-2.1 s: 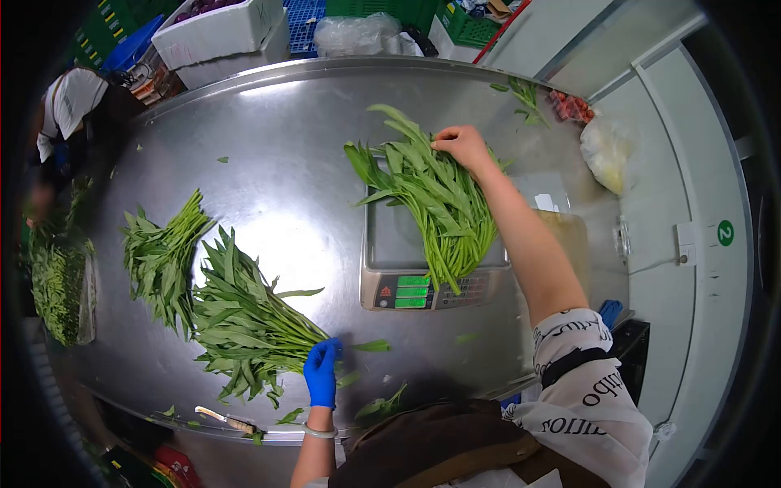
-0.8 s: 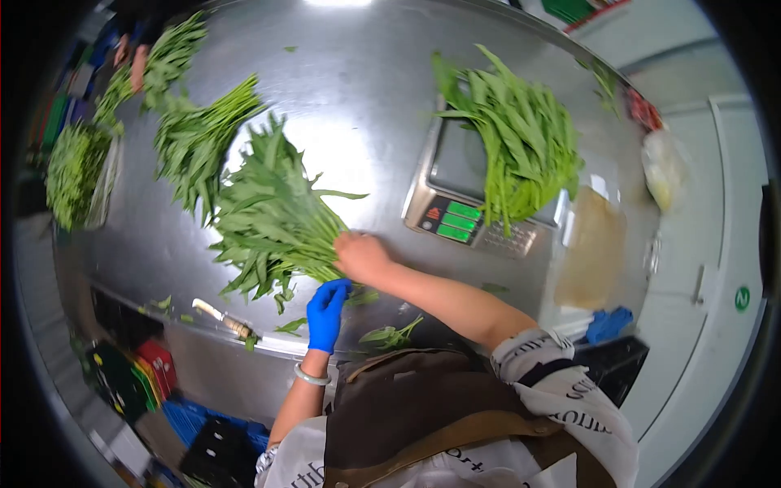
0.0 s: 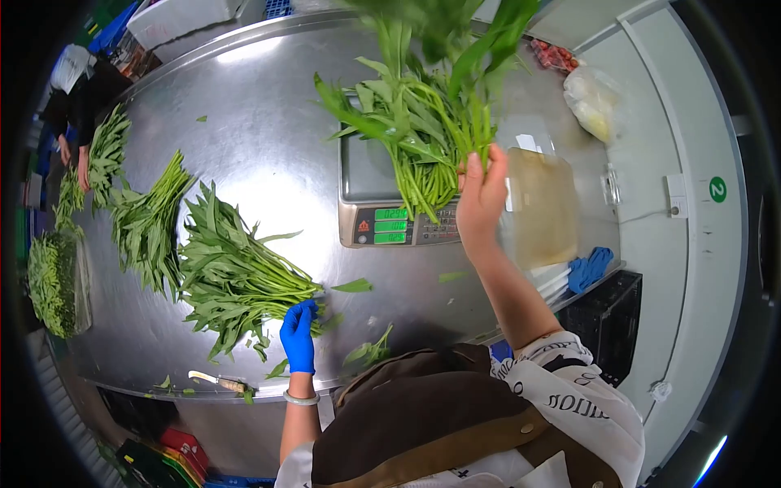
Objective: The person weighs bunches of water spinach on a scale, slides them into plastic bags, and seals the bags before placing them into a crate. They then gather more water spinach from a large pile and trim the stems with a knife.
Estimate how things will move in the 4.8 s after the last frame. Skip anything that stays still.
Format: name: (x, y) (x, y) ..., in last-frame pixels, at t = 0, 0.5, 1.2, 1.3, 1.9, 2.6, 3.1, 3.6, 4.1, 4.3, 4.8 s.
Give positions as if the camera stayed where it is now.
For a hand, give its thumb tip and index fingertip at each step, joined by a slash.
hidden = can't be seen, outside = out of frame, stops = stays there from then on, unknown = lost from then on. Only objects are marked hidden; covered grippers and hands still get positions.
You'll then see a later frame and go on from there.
bunch of water spinach: (415, 134) (415, 134) (415, 134) (415, 134) (415, 134) (415, 134) (535, 139) (525, 226) (525, 229) (534, 226) (540, 262)
tan flexible plastic sheet: (541, 207) (541, 207) (532, 214) (521, 237) (507, 241) (507, 241) (507, 241) (507, 241) (511, 270) (513, 261) (504, 264)
left hand: (307, 311)/(311, 304) (351, 318)/(352, 311) (398, 312)/(402, 306) (412, 265)/(413, 257) (421, 146)/(418, 147) (375, 160)/(359, 157) (543, 184)/(526, 169) (519, 250)/(504, 242) (497, 258)/(494, 254) (509, 252)/(506, 243) (521, 285)/(526, 261)
right hand: (465, 162)/(474, 149) (511, 230)/(524, 216) (524, 262)/(528, 256) (513, 276)/(514, 263) (491, 239)/(485, 231) (493, 158)/(480, 161) (560, 202)/(554, 187) (541, 265)/(540, 255) (567, 264)/(566, 259) (575, 255)/(576, 253) (527, 293)/(529, 288)

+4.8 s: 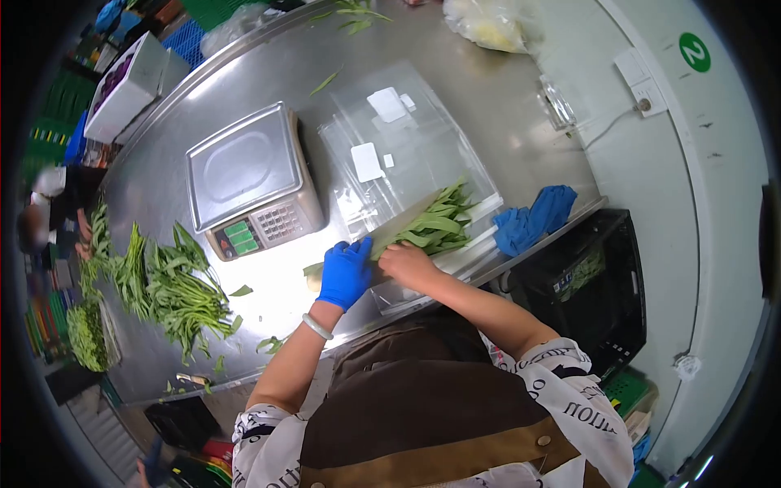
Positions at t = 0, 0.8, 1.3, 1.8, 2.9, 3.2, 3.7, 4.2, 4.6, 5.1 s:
bunch of water spinach: (415, 232) (418, 213) (479, 311) (481, 321) (443, 281) (419, 273) (403, 285) (390, 319) (395, 324) (435, 286)
tan flexible plastic sheet: (388, 242) (410, 209) (473, 307) (473, 320) (423, 256) (385, 240) (360, 253) (366, 313) (388, 292) (415, 257)
clear plastic bag with label: (376, 207) (376, 207) (395, 208) (390, 206) (439, 196) (432, 216) (409, 253) (408, 354) (403, 375) (389, 360)
left hand: (369, 268)/(367, 238) (403, 291)/(404, 277) (414, 268)/(415, 264) (410, 257)/(414, 254) (417, 216)/(408, 202) (386, 257)/(399, 249) (362, 326)/(376, 314) (307, 336)/(319, 339) (314, 349)/(329, 356) (334, 352)/(351, 368)
right hand: (387, 275)/(389, 269) (409, 233)/(398, 188) (493, 316)/(487, 290) (490, 323)/(489, 304) (455, 247)/(445, 244) (456, 264)/(447, 238) (437, 319)/(447, 321) (472, 331)/(477, 342) (492, 350)/(498, 345) (406, 433)/(411, 421)

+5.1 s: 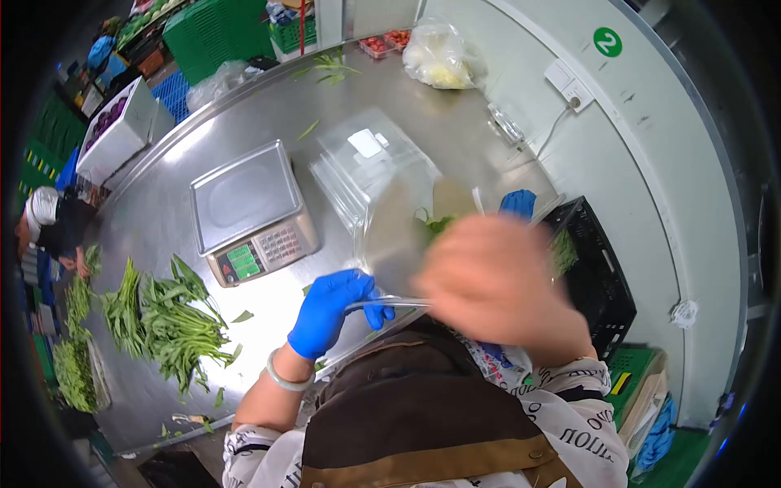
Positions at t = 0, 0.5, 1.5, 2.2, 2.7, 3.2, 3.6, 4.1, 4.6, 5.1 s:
bunch of water spinach: (430, 232) (399, 286) (395, 311) (394, 309) (393, 310) (390, 311) (388, 310) (388, 305) (375, 298) (379, 300)
tan flexible plastic sheet: (409, 232) (484, 139) (416, 186) stops
clear plastic bag with label: (409, 262) (407, 290) (399, 321) (401, 317) (400, 321) (395, 319) (393, 319) (390, 308) (375, 302) (378, 303)
left hand: (361, 279)/(374, 300) (343, 303)/(357, 324) (390, 396)/(391, 390) (390, 387)/(395, 385) (387, 389)/(394, 379) (385, 389)/(390, 382) (373, 387)/(370, 371) (363, 363)/(372, 364) (353, 346)/(359, 352) (360, 343)/(357, 348)
right hand: (438, 291)/(439, 276) (512, 235)/(514, 208) (466, 348)/(460, 342) (406, 402)/(407, 397) (431, 399)/(430, 392) (424, 401)/(426, 397) (481, 361)/(474, 351) (445, 331)/(446, 336) (428, 318)/(420, 319) (422, 346)/(420, 313)

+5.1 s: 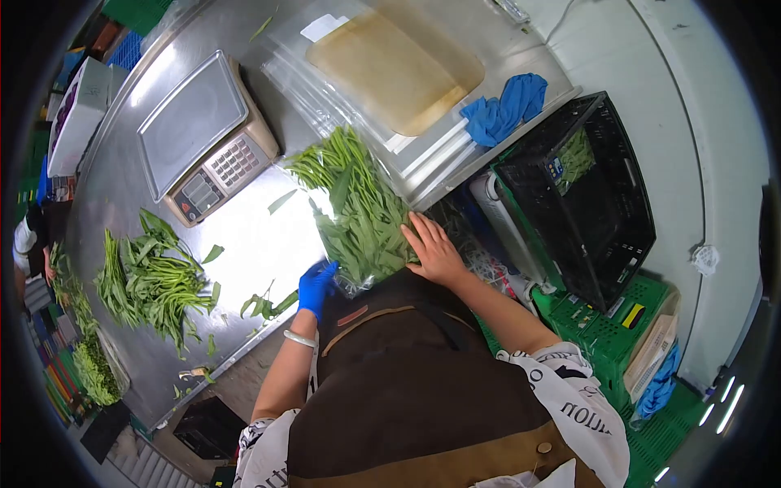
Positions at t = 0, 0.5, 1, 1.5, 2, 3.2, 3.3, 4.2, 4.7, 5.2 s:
bunch of water spinach: (354, 210) (352, 202) (541, 168) (632, 201) (580, 167) hidden hidden hidden hidden hidden
bunch of water spinach: (165, 278) (165, 278) (165, 278) (165, 278) (165, 278) (165, 278) (160, 283) (160, 291) (140, 106) (183, 115)
clear plastic bag with label: (354, 213) (352, 202) (541, 172) (629, 203) (578, 171) hidden hidden hidden hidden hidden
left hand: (337, 265)/(335, 270) (297, 223)/(305, 225) (577, 194)/(586, 211) (548, 201)/(546, 193) (423, 250)/(427, 244) (186, 311)/(191, 304) (184, 307)/(189, 299) (166, 301)/(173, 293) (143, 160)/(146, 150) (130, 258)/(123, 257)
right hand: (410, 265)/(403, 224) (441, 233)/(429, 209) (493, 196)/(507, 155) (634, 217)/(630, 210) (560, 205)/(577, 193) (177, 253)/(177, 245) (176, 249)/(177, 237) (174, 305)/(170, 287) (160, 152)/(172, 134) (184, 143)/(179, 129)

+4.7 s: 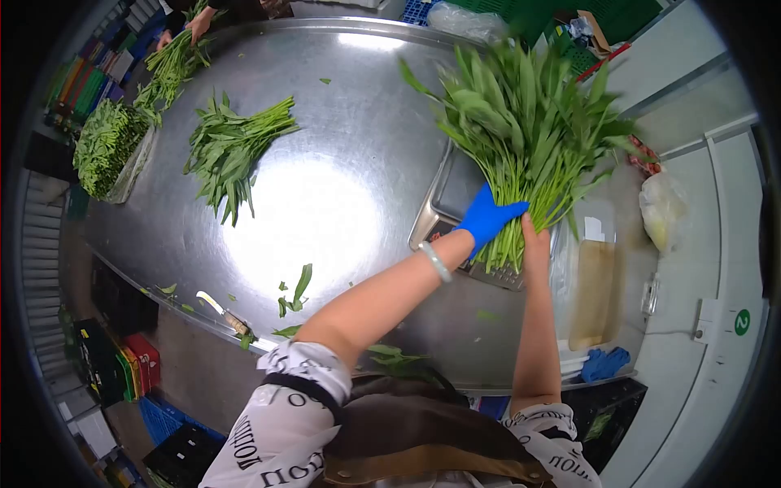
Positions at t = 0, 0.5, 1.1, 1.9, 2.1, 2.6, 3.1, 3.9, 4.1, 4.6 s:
bunch of water spinach: (525, 140) (508, 177) (508, 177) (508, 177) (508, 177) (512, 176) (612, 214) (563, 310) (563, 310) (566, 339)
tan flexible plastic sheet: (594, 293) (594, 293) (594, 293) (597, 284) (573, 303) (552, 318) (552, 318) (555, 349) (564, 347) (553, 345)
left hand: (519, 210)/(507, 189) (302, 166)/(294, 153) (348, 339)/(353, 331) (384, 359)/(378, 359) (417, 275)/(419, 275) (484, 183)/(469, 181) (591, 279)/(581, 257) (527, 336)/(526, 332) (538, 340)/(536, 334) (543, 355)/(549, 338)
right hand: (522, 219)/(527, 211) (544, 248)/(553, 238) (481, 315)/(478, 306) (578, 326)/(581, 321) (550, 342)/(555, 334) (541, 225)/(539, 221) (597, 292)/(602, 278) (588, 348)/(589, 342) (600, 342)/(601, 338) (549, 361)/(552, 359)

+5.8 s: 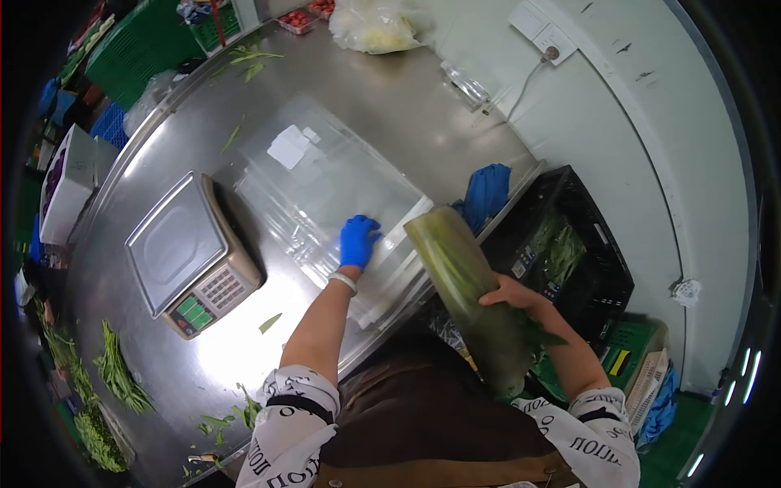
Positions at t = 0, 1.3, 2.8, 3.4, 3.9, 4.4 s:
bunch of water spinach: (476, 299) (359, 297) (329, 327) (327, 370) (329, 347) (350, 320)
tan flexible plastic sheet: (470, 296) (331, 278) (322, 296) (457, 28) (359, 166) (359, 166)
clear plastic bag with label: (342, 195) (347, 263) (316, 394) (314, 425) (331, 389) (359, 348)
left hand: (377, 230)/(375, 226) (347, 336)/(360, 332) (266, 402)/(318, 423) (259, 409)/(297, 446) (258, 404)/(288, 408) (362, 409)/(366, 409)
right hand: (479, 304)/(468, 280) (366, 269)/(367, 255) (304, 419)/(319, 424) unknown

